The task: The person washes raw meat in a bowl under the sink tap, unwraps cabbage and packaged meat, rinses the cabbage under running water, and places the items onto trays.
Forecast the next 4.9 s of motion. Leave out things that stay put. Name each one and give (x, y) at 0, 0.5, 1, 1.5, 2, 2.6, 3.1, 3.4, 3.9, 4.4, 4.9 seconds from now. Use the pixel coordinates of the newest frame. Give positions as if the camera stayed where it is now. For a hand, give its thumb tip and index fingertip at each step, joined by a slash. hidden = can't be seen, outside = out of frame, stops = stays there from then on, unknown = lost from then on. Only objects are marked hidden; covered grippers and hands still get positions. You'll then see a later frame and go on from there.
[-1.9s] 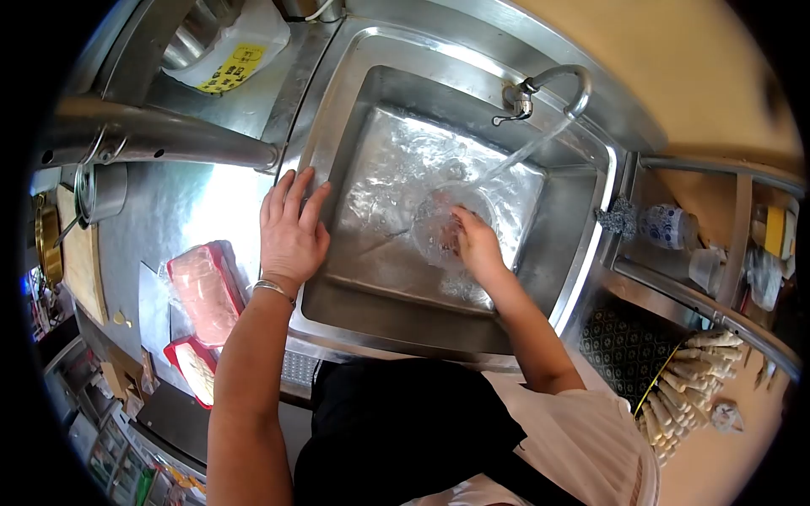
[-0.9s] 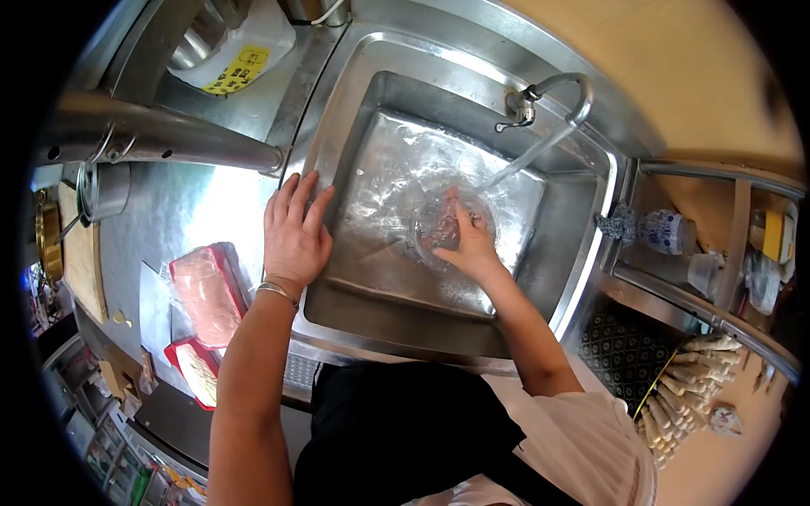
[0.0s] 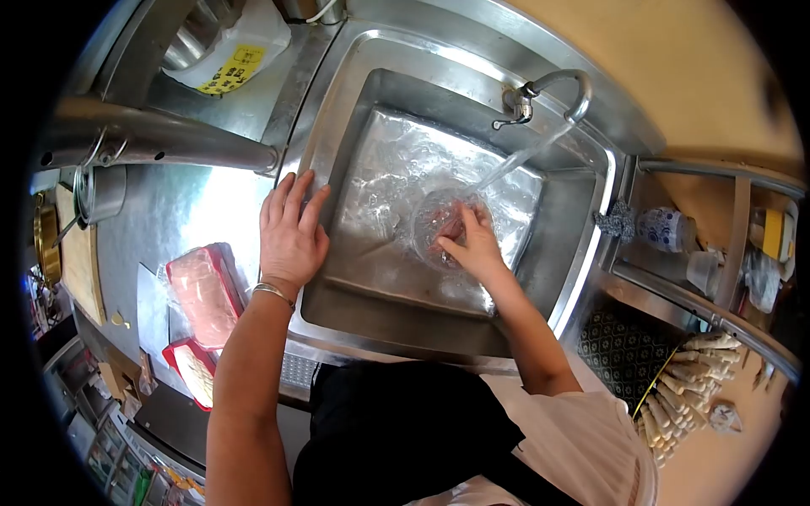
red plastic tray: (191, 372) (191, 372) (191, 372) (191, 372) (198, 375) (220, 443) (473, 250) (478, 178) (482, 180) (473, 195) (462, 163)
napa cabbage leaves: (195, 374) (195, 374) (195, 374) (195, 374) (198, 375) (220, 444) (470, 247) (472, 174) (479, 172) (467, 189) (460, 157)
right hand: (448, 237)/(458, 206) (434, 224)/(438, 214) (472, 260)/(469, 247) (466, 280)/(462, 269) (465, 294)/(461, 277) (468, 313)/(466, 295) (512, 239)/(510, 211) (502, 168)/(516, 159) (506, 166)/(519, 162) (500, 182)/(512, 172) (493, 150)/(507, 146)

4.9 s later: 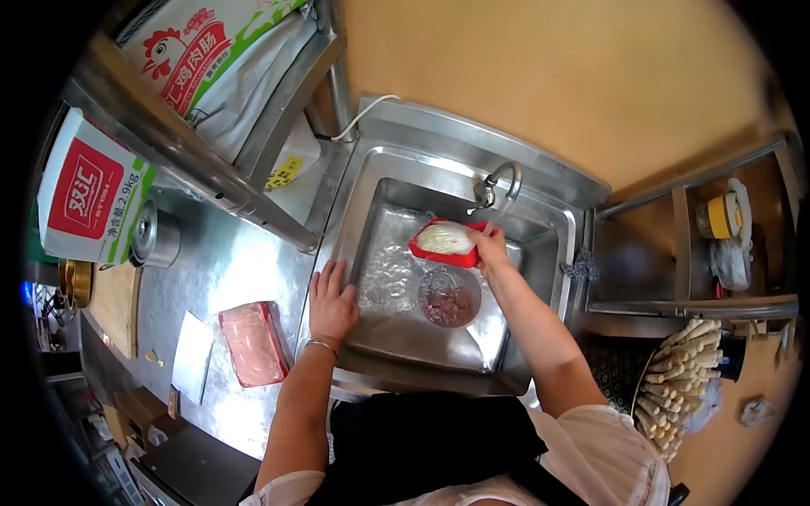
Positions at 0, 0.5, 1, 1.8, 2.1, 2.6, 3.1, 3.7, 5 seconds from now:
red plastic tray: (449, 243) (452, 255) (484, 252) (481, 256) (447, 239) (426, 294) (352, 319) (333, 308) (378, 303)
napa cabbage leaves: (447, 239) (449, 252) (482, 250) (479, 254) (444, 237) (425, 293) (362, 309) (403, 289) (449, 310)
left hand: (349, 300)/(351, 291) (349, 301)/(350, 292) (349, 300)/(349, 293) (351, 301)/(349, 294) (350, 302)/(349, 295) (354, 303)/(353, 286) (344, 350)/(355, 292) (302, 321)/(336, 287) (389, 336)/(364, 284)
right hand: (470, 230)/(481, 226) (472, 242)/(484, 232) (503, 238)/(514, 230) (502, 245)/(512, 233) (468, 228)/(479, 221) (460, 297)/(470, 276) (403, 335)/(379, 325) (412, 325)/(406, 295) (473, 331)/(477, 312)

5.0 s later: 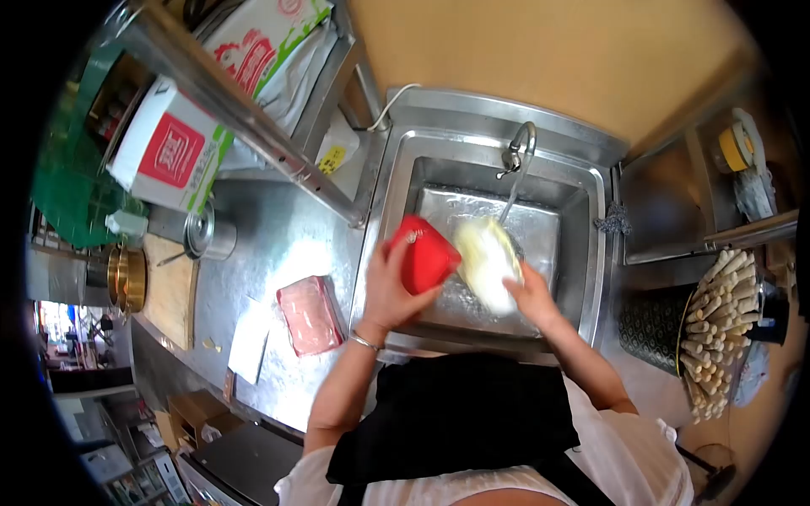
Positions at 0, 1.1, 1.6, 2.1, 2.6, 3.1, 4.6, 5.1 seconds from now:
red plastic tray: (421, 256) (511, 214) (483, 202) (504, 226) (485, 218) (480, 228) (471, 243) (460, 266)
napa cabbage leaves: (489, 264) (563, 326) (562, 324) (562, 324) (567, 318) (612, 295) stops
left hand: (431, 280)/(407, 238) (501, 212)/(501, 208) (482, 192)/(475, 189) (495, 213)/(492, 198) (458, 210)/(468, 203) (441, 226)/(454, 219) (480, 273)/(462, 197) (436, 223)/(443, 211)
right hand: (512, 280)/(514, 264) (567, 343)/(572, 335) (565, 342)/(571, 334) (566, 341)/(572, 333) (573, 338)/(580, 327) (606, 317)/(625, 311) (504, 249)/(494, 237) (473, 283)/(459, 284)

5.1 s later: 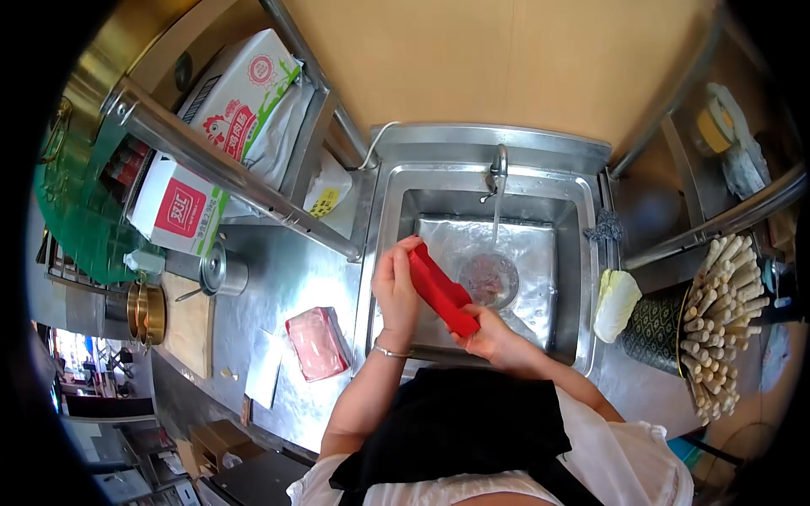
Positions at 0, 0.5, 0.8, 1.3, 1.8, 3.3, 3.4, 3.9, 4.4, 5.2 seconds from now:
red plastic tray: (442, 290) (445, 289) (440, 309) (480, 277) (478, 239) (468, 311) (470, 310) (365, 281) (352, 287) (349, 287)
napa cabbage leaves: (616, 305) (616, 305) (616, 305) (616, 305) (616, 305) (616, 305) (616, 305) (616, 305) (613, 304) (507, 246)
left hand: (410, 253)/(417, 241) (411, 257)/(412, 236) (413, 231)/(424, 248) (441, 233)/(449, 232) (446, 237)/(442, 223) (446, 319)/(444, 305) (439, 320)/(441, 306) (329, 280)/(329, 273) (345, 300)/(345, 283) (420, 340)/(426, 336)
right hand: (459, 305)/(447, 307) (474, 298)/(480, 272) (470, 309)/(469, 281) (506, 276)/(509, 256) (500, 229)/(505, 211) (490, 308)/(490, 298) (499, 304)/(494, 298) (539, 336)/(535, 333) (606, 332)/(624, 328) (520, 237)/(521, 233)

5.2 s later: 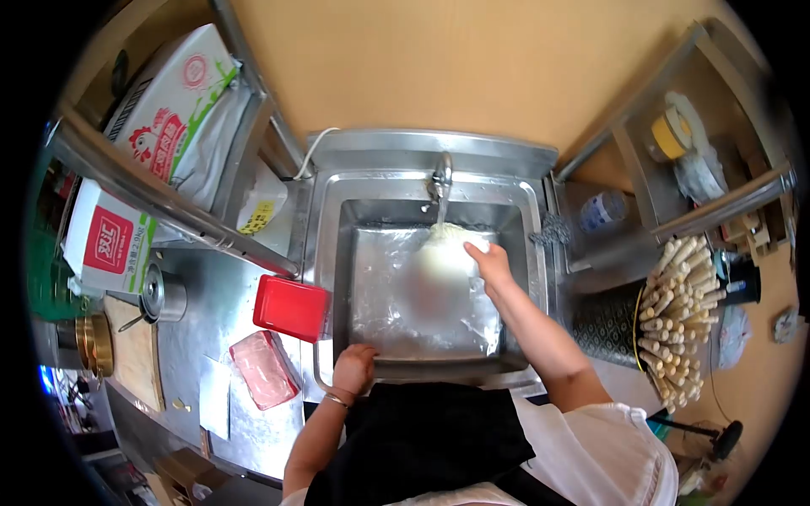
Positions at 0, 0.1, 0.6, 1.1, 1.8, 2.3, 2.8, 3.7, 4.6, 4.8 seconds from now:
napa cabbage leaves: (451, 254) (432, 238) (438, 240) (421, 230) (415, 269) (403, 272) (399, 278) (390, 286) (389, 305) (396, 305)
left hand: (369, 358)/(374, 353) (366, 355)/(370, 350) (369, 356)/(369, 353) (368, 357)/(368, 354) (392, 329)/(392, 316) (405, 325)/(387, 299) (406, 334)/(396, 318) (392, 337)/(389, 332) (387, 346)/(389, 344) (381, 352)/(383, 352)
right hand: (465, 246)/(466, 242) (446, 227)/(448, 226) (442, 236)/(442, 232) (427, 222)/(427, 223) (444, 280)/(441, 267) (443, 299)/(435, 277) (438, 304)/(433, 282) (422, 316)/(422, 295) (412, 328)/(413, 313) (421, 320)/(420, 305)

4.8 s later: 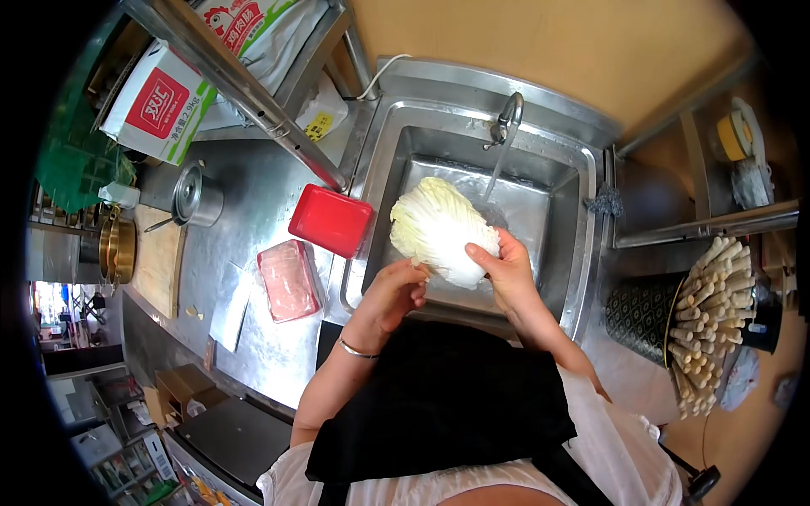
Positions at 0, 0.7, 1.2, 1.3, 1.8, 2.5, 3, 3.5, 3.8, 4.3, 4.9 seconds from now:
napa cabbage leaves: (443, 231) (474, 214) (472, 170) (470, 175) (431, 211) (410, 224) (425, 232) (414, 238) (399, 270) (386, 264) (409, 238)
chrome tap handle: (491, 143) (491, 143) (491, 143) (491, 143) (491, 143) (491, 143) (491, 143) (491, 143) (491, 143) (486, 141) (481, 130)
left hand: (420, 273)/(422, 273) (413, 271)/(412, 264) (402, 293)/(403, 290) (406, 285)/(405, 281) (402, 214)/(426, 206) (390, 236)/(395, 217) (412, 256)/(415, 239) (404, 268)/(394, 245) (395, 272)/(392, 254) (388, 277)/(386, 264) (408, 254)/(410, 239)
right hand: (470, 245)/(471, 231) (497, 219)/(498, 212) (480, 168)/(484, 168) (477, 175)/(482, 175) (455, 237)/(456, 211) (495, 253)/(496, 234) (453, 237)/(445, 221) (436, 245)/(429, 230) (450, 244)/(444, 237) (490, 139)/(484, 142) (462, 269)/(463, 246)

